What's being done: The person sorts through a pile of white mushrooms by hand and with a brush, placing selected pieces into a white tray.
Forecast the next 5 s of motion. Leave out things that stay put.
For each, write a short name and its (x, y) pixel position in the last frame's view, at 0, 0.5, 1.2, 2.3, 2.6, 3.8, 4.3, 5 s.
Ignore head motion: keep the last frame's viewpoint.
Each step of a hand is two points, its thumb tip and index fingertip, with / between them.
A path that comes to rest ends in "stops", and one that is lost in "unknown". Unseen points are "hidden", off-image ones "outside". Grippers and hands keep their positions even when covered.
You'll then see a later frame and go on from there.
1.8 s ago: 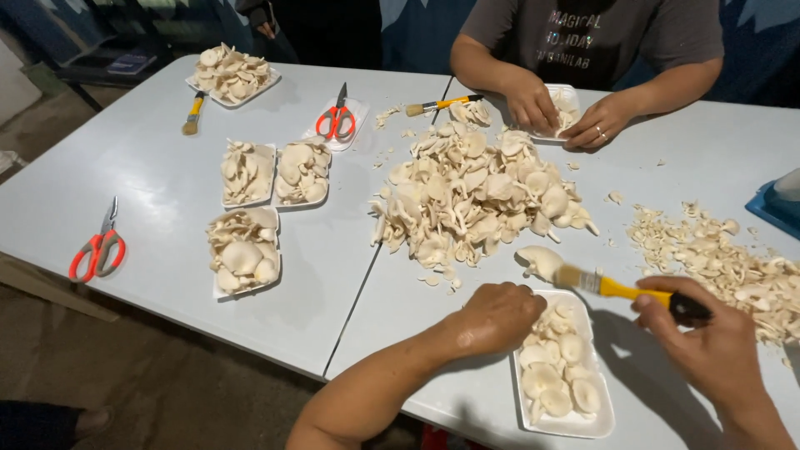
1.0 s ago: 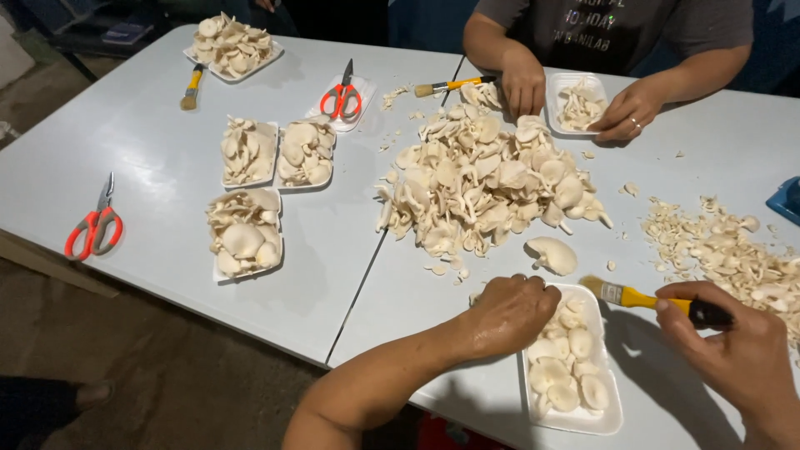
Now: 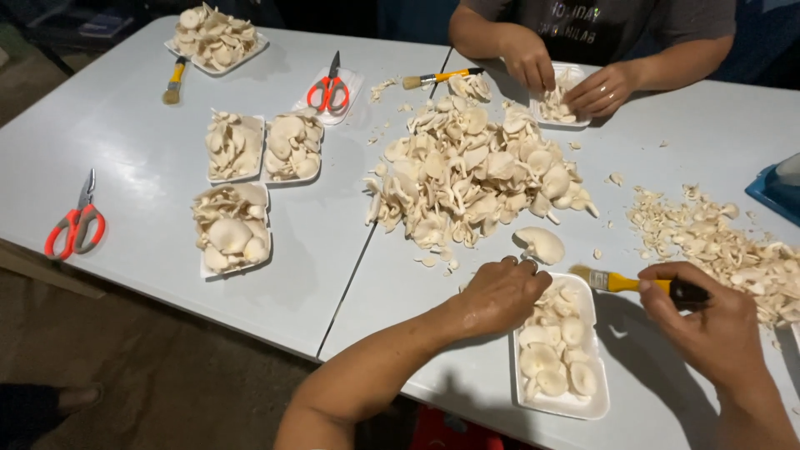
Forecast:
yellow brush with black handle tip: (638, 285) (627, 277) (610, 256) (661, 259) (656, 263) stops
small round white mushroom: hidden hidden hidden hidden hidden (533, 258) (565, 307) (565, 312)
left hand: (514, 293)/(533, 287) (529, 302)/(537, 298) (488, 210)/(492, 203) (559, 297)/(572, 303) (552, 299)/(573, 305) (542, 257)/(543, 253) (567, 307)/(569, 306) (449, 222)/(475, 236)
right hand: (645, 288)/(642, 285) (640, 280)/(643, 271) (627, 278)/(622, 256) (689, 261)/(678, 254) (684, 262)/(671, 256) (681, 265)/(668, 257) (690, 264)/(678, 257) (687, 264)/(674, 256)

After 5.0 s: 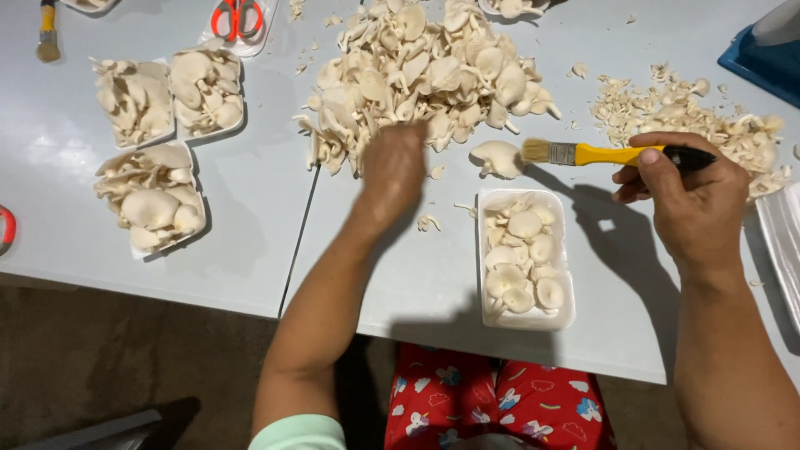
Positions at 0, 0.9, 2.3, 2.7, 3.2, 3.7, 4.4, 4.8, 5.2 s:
small white mushroom piece: hidden hidden hidden hidden hidden (433, 144) (510, 208) hidden hidden
left hand: (393, 146)/(423, 158) (427, 245)/(401, 224) (367, 204)/(360, 194) (385, 138)/(399, 152) (387, 143)/(394, 153) (425, 143)/(443, 133) (502, 215)/(506, 201) (496, 200)/(499, 198) (396, 151)/(403, 161)

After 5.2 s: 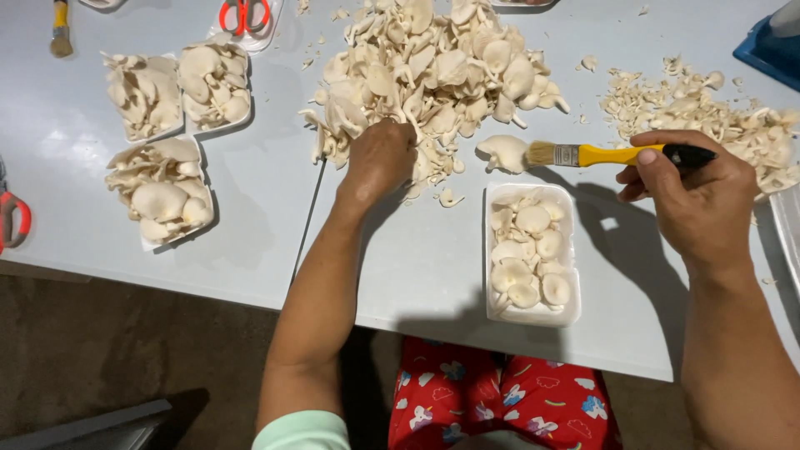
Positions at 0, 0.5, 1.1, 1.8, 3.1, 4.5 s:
yellow brush with black handle tip: (618, 155) (591, 151) (531, 180) (533, 179) (611, 159) (629, 156)
white mushroom cap: hidden (431, 158) (442, 157) (439, 152) (523, 225) (534, 247)
left hand: (403, 147)/(410, 156) (422, 137)/(419, 154) (426, 138)/(424, 150) (430, 138)/(436, 146) (497, 221)/(497, 233) (528, 251)/(523, 243)
right hand: (645, 149)/(633, 145) (606, 173)/(602, 148) (557, 225)/(547, 202) (548, 220)/(544, 195) (616, 172)/(624, 148) (634, 164)/(639, 145)

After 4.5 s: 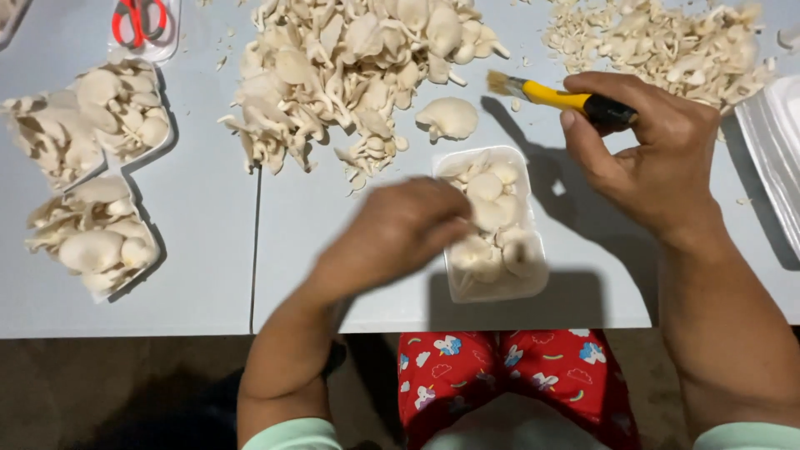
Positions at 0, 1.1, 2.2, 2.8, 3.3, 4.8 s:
yellow brush with black handle tip: (562, 99) (577, 104) (582, 101) stops
left hand: (472, 228)/(469, 218) (322, 148)/(338, 152) (504, 245)/(502, 259) (327, 168)/(334, 170) (332, 187)/(351, 191) (509, 263)/(507, 241)
right hand: (569, 107)/(571, 85) (586, 94)/(589, 83) (588, 92)/(596, 83) stops

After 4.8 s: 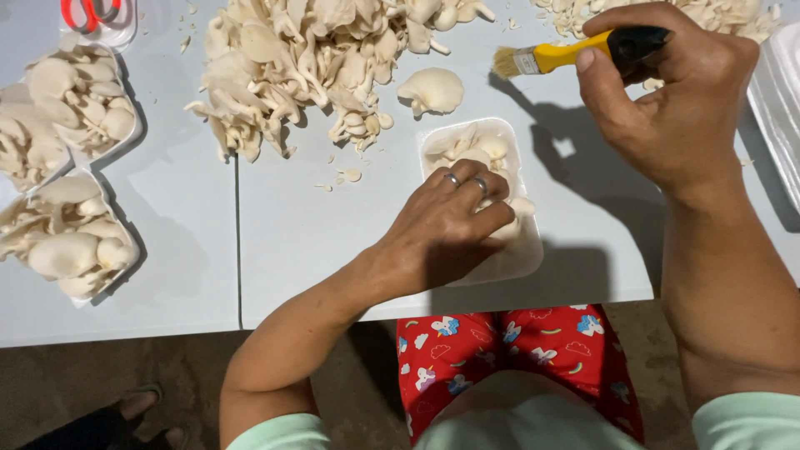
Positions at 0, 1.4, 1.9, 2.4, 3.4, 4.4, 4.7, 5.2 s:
yellow brush with black handle tip: (579, 53) (591, 118) (599, 112) (619, 80) (601, 137) (621, 103) (594, 57) (534, 54)
small white mushroom with stem: hidden hidden hidden hidden hidden hidden (344, 97) (399, 117)
left hand: (503, 239)/(500, 215) (495, 252)/(481, 217) (459, 203)/(467, 193) (335, 103)/(339, 114) (471, 215)/(468, 191) (325, 104)/(342, 93) (346, 101)/(345, 54) (384, 118)/(393, 104)
right hand: (587, 44)/(593, 32) (603, 62)/(603, 80) (627, 48)/(621, 64) (680, 8)/(659, 32) (616, 90)/(595, 95) (661, 34)/(636, 51) (642, 22)/(621, 22) (551, 64)/(544, 36)

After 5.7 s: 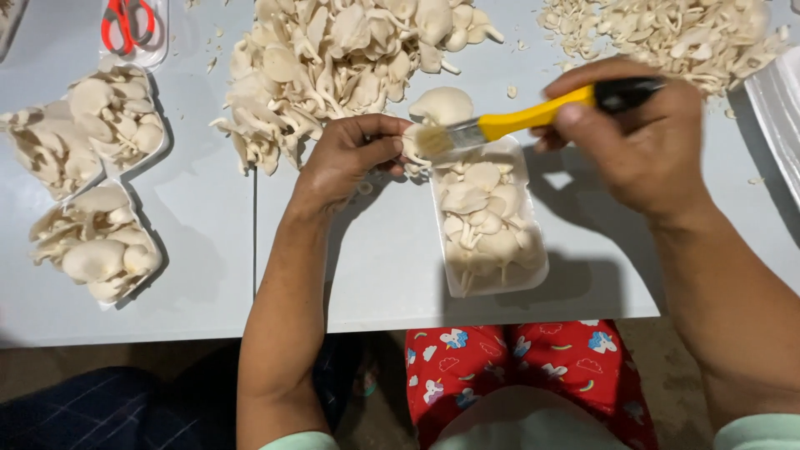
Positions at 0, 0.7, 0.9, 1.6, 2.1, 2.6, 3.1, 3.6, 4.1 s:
yellow brush with black handle tip: (535, 116) (627, 60) (618, 63) (628, 59) (625, 64) (614, 68) (619, 68) (621, 64) hidden
large white oyster mushroom: (442, 106) (442, 106) (442, 106) (442, 106) (439, 113) (434, 119) (466, 142) (471, 166) (464, 160)
small white mushroom with stem: (416, 146) (493, 228) (490, 227) (481, 225) (481, 225) (481, 225) (481, 225) hidden hidden
left hand: (401, 146)/(411, 131) (483, 273)/(483, 273) (515, 271)/(496, 249) (458, 194)/(458, 174) (419, 134)/(424, 106) (416, 125)/(422, 121) (448, 158)/(450, 145) (472, 180)/(471, 173) (484, 197)/(484, 165)
right hand: (558, 109)/(549, 92) (670, 34)/(650, 36) (672, 40)/(654, 36) (685, 38)/(665, 32) (673, 40)/(659, 30) (661, 44)/(649, 33) (658, 47)/(653, 34) (683, 36)/(667, 29) unknown

